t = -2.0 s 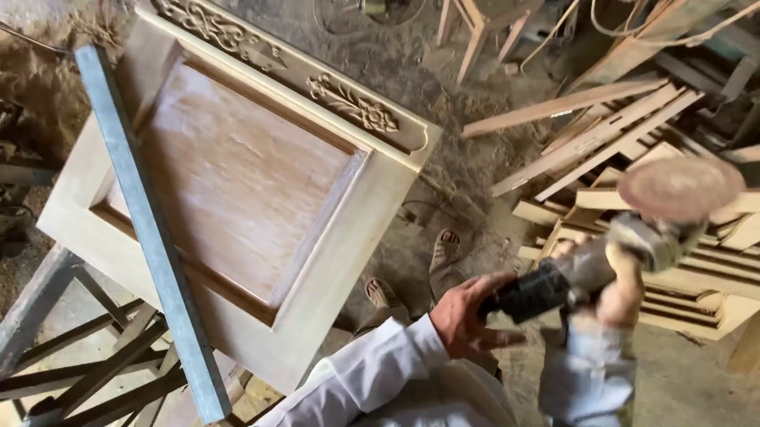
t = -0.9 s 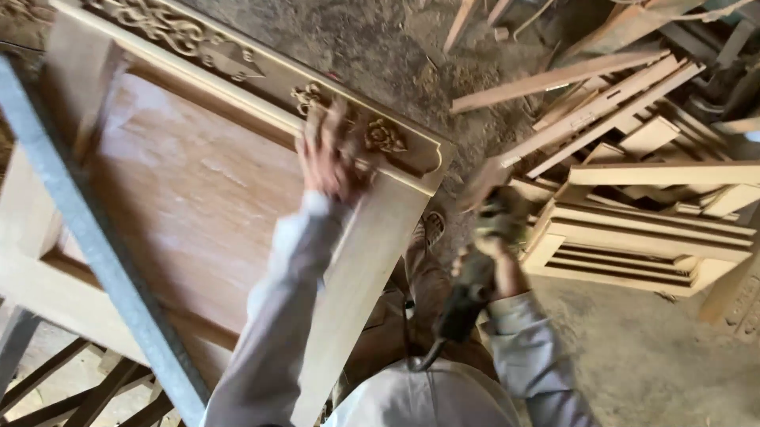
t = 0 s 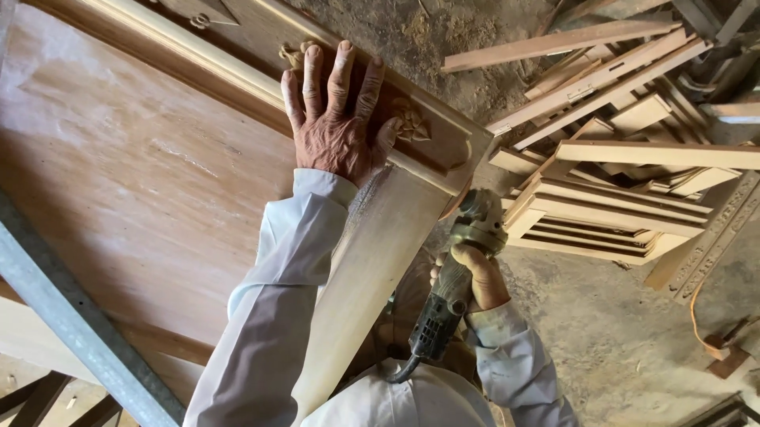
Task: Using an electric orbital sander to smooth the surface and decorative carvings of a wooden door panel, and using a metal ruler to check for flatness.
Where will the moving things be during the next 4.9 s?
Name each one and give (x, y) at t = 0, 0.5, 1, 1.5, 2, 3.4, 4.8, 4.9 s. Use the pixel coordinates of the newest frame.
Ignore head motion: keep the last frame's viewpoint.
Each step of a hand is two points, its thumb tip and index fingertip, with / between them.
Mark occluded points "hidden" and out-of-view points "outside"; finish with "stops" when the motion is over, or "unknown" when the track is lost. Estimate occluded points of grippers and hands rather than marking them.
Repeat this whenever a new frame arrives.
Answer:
angle grinder with sanding disc: (458, 270) (477, 250) (480, 236) (486, 236) (486, 244) (481, 219) (468, 257) (466, 264)
right hand: (453, 252)/(452, 248) (472, 229)/(470, 230) (472, 217)/(469, 214) (479, 220)/(477, 211) (481, 227)/(475, 225) (470, 205)/(469, 198) (457, 246)/(457, 234) (453, 253)/(456, 243)

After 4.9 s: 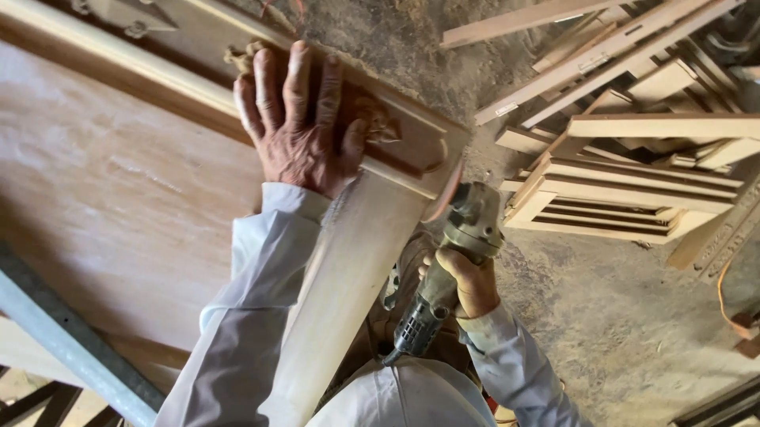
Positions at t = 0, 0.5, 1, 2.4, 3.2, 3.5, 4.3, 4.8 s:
angle grinder with sanding disc: (450, 266) (449, 263) (448, 262) (464, 222) (459, 220) (466, 224) (447, 255) (452, 228)
right hand: (436, 255)/(440, 243) (441, 253)/(443, 249) (440, 248)/(441, 242) (451, 209)/(448, 205) (447, 211)/(446, 211) (454, 213)/(454, 211) (435, 249)/(436, 235) (440, 219)/(441, 209)

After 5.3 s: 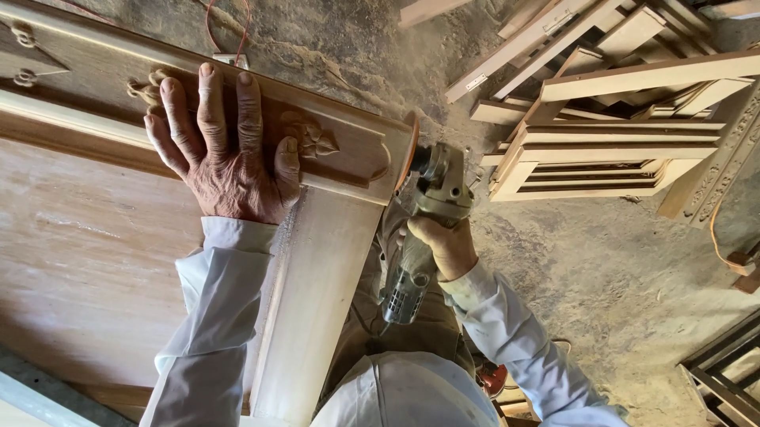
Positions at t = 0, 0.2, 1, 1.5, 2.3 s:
angle grinder with sanding disc: (424, 230) (412, 252) (425, 235) (416, 230) (452, 245)
right hand: (409, 224)/(409, 210) (398, 248)/(398, 234) (410, 229)/(412, 213) (404, 221)/(405, 207) (433, 245)/(434, 190)

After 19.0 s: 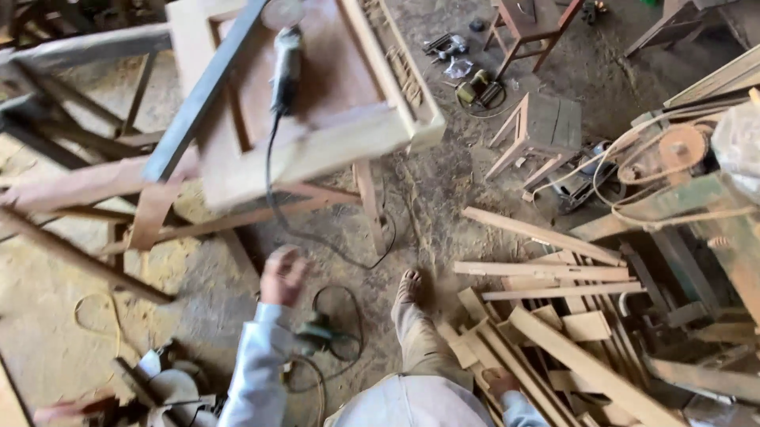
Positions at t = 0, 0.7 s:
left hand: (305, 260)/(300, 253) (436, 134)/(438, 134)
right hand: (483, 370)/(481, 374) (432, 200)/(437, 181)

